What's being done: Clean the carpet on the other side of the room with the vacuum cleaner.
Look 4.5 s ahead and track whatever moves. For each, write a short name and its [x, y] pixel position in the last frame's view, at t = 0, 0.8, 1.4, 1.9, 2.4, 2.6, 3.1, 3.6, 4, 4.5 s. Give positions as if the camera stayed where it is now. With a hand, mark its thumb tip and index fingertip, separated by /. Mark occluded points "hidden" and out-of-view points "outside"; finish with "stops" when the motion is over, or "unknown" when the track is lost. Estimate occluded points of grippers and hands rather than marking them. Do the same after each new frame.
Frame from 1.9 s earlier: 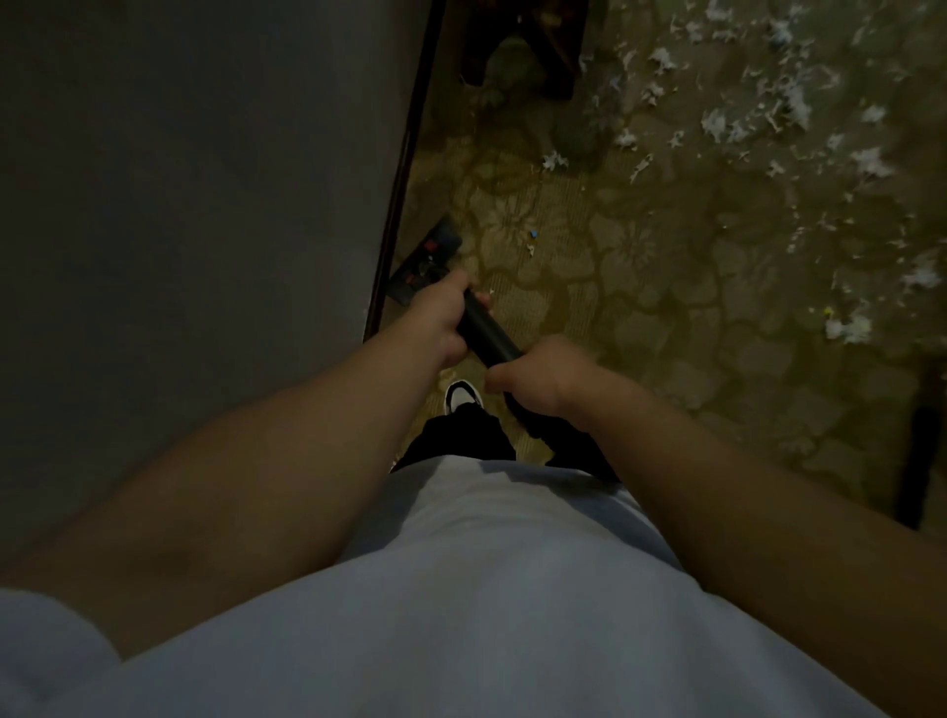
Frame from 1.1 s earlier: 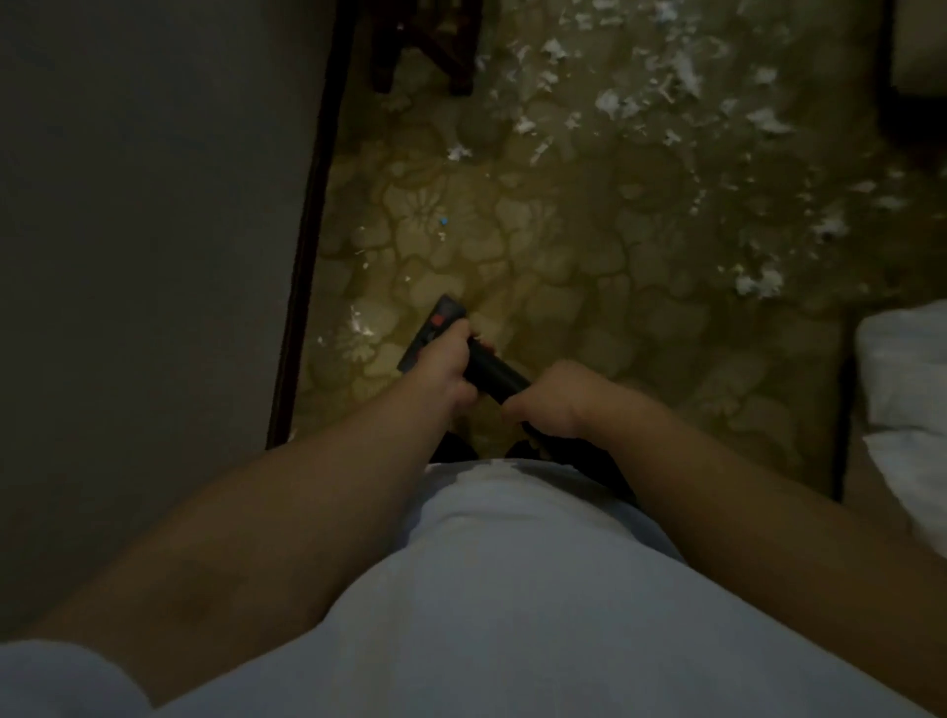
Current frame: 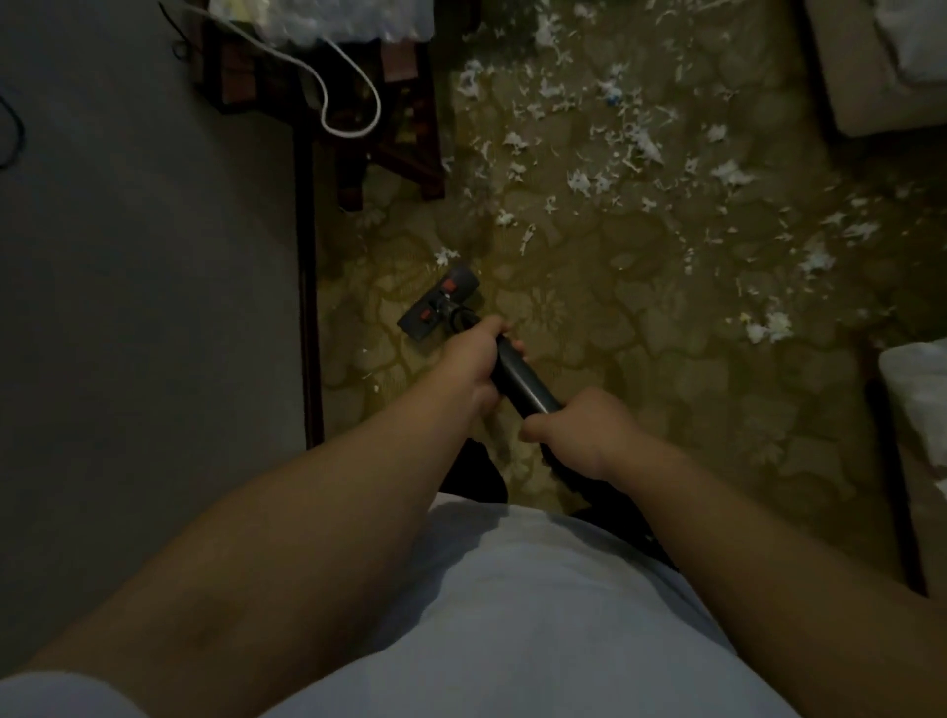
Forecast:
black vacuum cleaner wand with floor head: [521, 382] [451, 321] [622, 497] [661, 596] [453, 590] [377, 586] [345, 531] [502, 347] [505, 326] [407, 382]
left hand: [510, 327]/[513, 334] [461, 269]/[458, 283] [592, 433]/[601, 444] [618, 537]/[628, 544] [416, 545]/[419, 557] [350, 543]/[347, 556] [316, 498]/[324, 498] [472, 329]/[478, 333] [474, 302]/[477, 306] [377, 346]/[379, 352]
right hand: [525, 431]/[542, 436] [429, 362]/[436, 375] [649, 566]/[662, 566] [711, 667]/[731, 658] [489, 648]/[510, 630] [408, 638]/[432, 628] [372, 568]/[390, 557] [540, 367]/[572, 353] [544, 355]/[576, 350] [418, 422]/[446, 413]

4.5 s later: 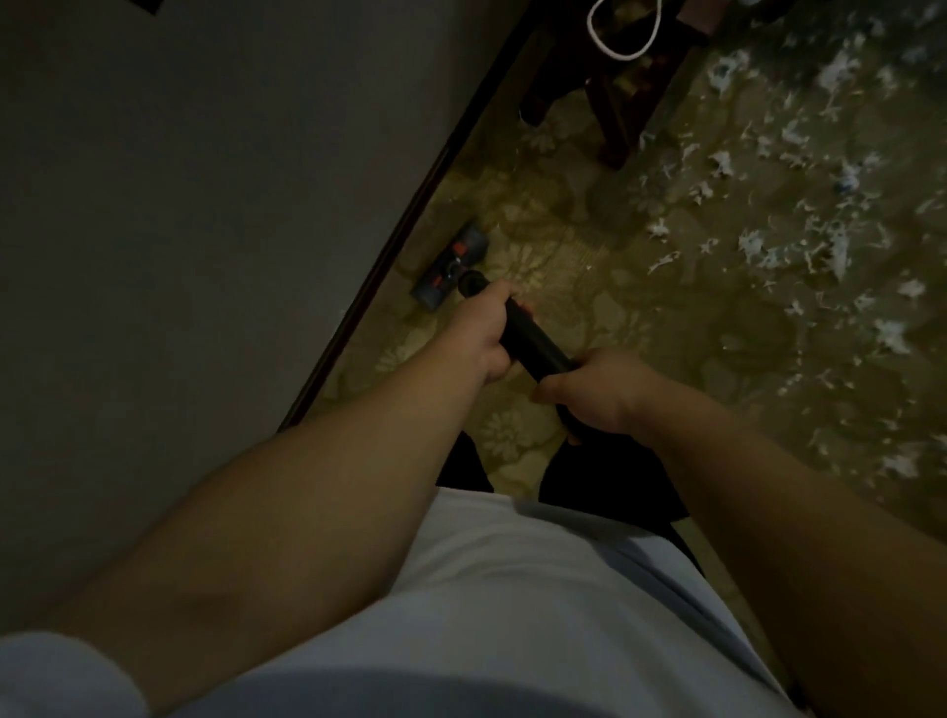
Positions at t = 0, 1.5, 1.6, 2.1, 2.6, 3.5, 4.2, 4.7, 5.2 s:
black vacuum cleaner wand with floor head: [531, 348] [657, 245] [628, 213] [622, 185] [785, 340] [694, 462] [327, 710] outside outside
left hand: [520, 292]/[521, 300] [645, 199]/[645, 201] [620, 165]/[617, 169] [627, 149]/[625, 153] [780, 301]/[786, 303] [647, 408]/[665, 419] [293, 669]/[305, 657] outside [345, 696]/[350, 705]
right hand: [524, 395]/[548, 401] [662, 287]/[678, 301] [627, 251]/[645, 264] [612, 224]/[629, 237] [788, 392]/[794, 406] [753, 522]/[799, 518] outside outside outside

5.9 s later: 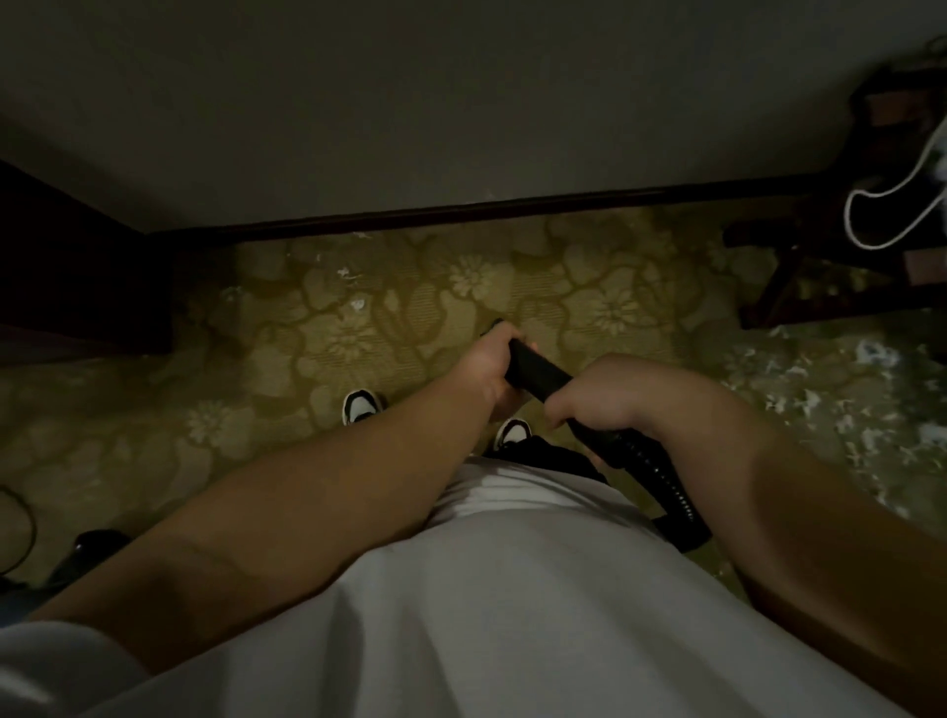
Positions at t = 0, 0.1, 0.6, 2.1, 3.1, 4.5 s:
black vacuum cleaner wand with floor head: [537, 375] [525, 363] [322, 282] [127, 235] [476, 280] [372, 269]
left hand: [530, 336]/[534, 344] [518, 325]/[521, 331] [321, 249]/[326, 253] [127, 212]/[125, 215] [472, 247]/[470, 248] [393, 244]/[391, 246]
right hand: [549, 423]/[575, 424] [537, 411]/[563, 412] [311, 320]/[343, 319] [119, 258]/[146, 252] [475, 317]/[502, 314] [337, 283]/[359, 309]

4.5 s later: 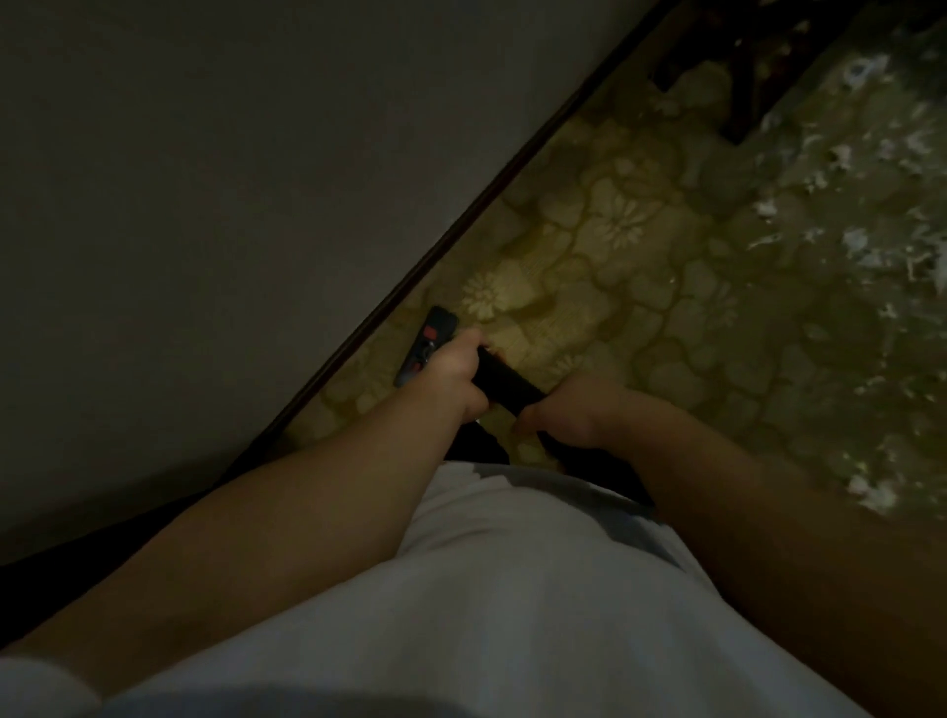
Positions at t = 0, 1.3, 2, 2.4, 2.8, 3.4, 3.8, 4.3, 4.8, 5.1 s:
black vacuum cleaner wand with floor head: [509, 388] outside outside outside outside outside outside outside outside outside
left hand: [497, 350]/[497, 353] outside outside outside outside outside outside outside outside outside
right hand: [511, 430]/[536, 432] outside outside outside outside outside outside outside outside outside

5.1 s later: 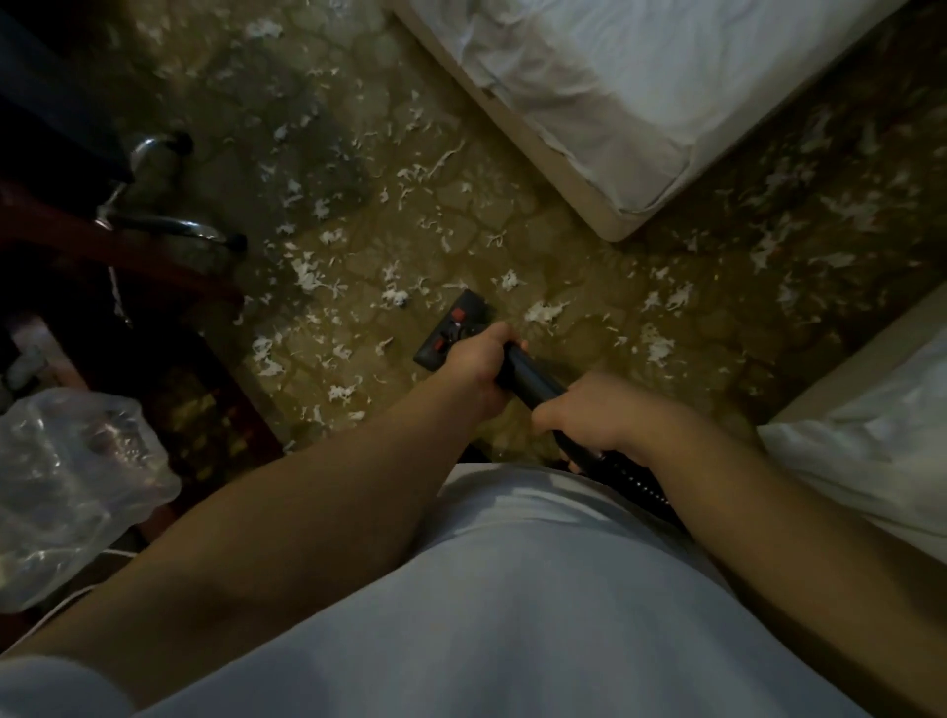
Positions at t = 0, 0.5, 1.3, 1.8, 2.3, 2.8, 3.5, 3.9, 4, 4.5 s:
black vacuum cleaner wand with floor head: [530, 380] [784, 408] [789, 358] [468, 218] [268, 178] [330, 179] [603, 180] [548, 112] [507, 90] outside
left hand: [520, 345]/[518, 344] [762, 370]/[761, 370] [769, 325]/[768, 327] [458, 196]/[459, 196] [260, 160]/[259, 158] [325, 163]/[324, 158] [589, 156]/[590, 162] [543, 89]/[542, 87] [506, 70]/[504, 66] outside
right hand: [532, 430]/[551, 431] [816, 469]/[826, 470] [818, 405]/[829, 406] [468, 248]/[488, 262] [266, 196]/[289, 203] [336, 195]/[356, 199] [616, 202]/[630, 214] [544, 132]/[564, 148] [498, 107]/[521, 124] outside

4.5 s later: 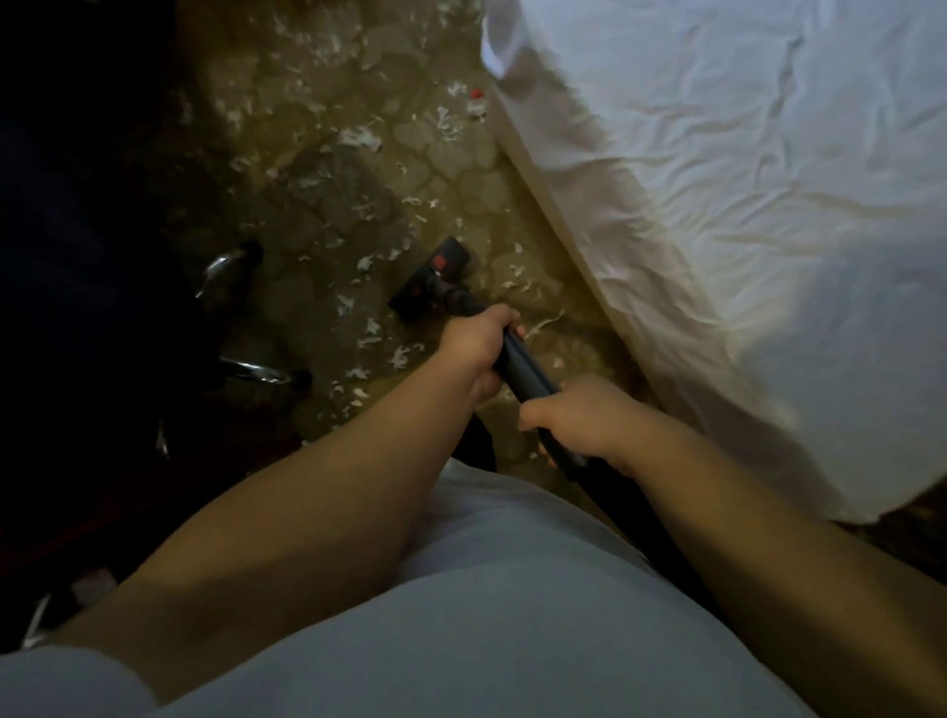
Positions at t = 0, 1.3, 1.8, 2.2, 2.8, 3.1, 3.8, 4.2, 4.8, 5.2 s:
black vacuum cleaner wand with floor head: [522, 370] [746, 568] [826, 706] [653, 613] [400, 443] [371, 424] [629, 608] outside [481, 714] [345, 645]
left hand: [517, 323]/[516, 325] [738, 512]/[743, 525] [803, 625]/[810, 644] [632, 549]/[632, 551] [393, 396]/[394, 393] [367, 375]/[369, 374] [620, 541]/[622, 550] [711, 692]/[720, 713] [460, 639]/[464, 649] [339, 581]/[344, 582]
right hand: [512, 424]/[532, 427] [740, 633]/[745, 628] outside [665, 707]/[676, 690] [381, 509]/[412, 497] [351, 485]/[385, 471] [633, 687]/[640, 672] outside outside outside/[364, 706]

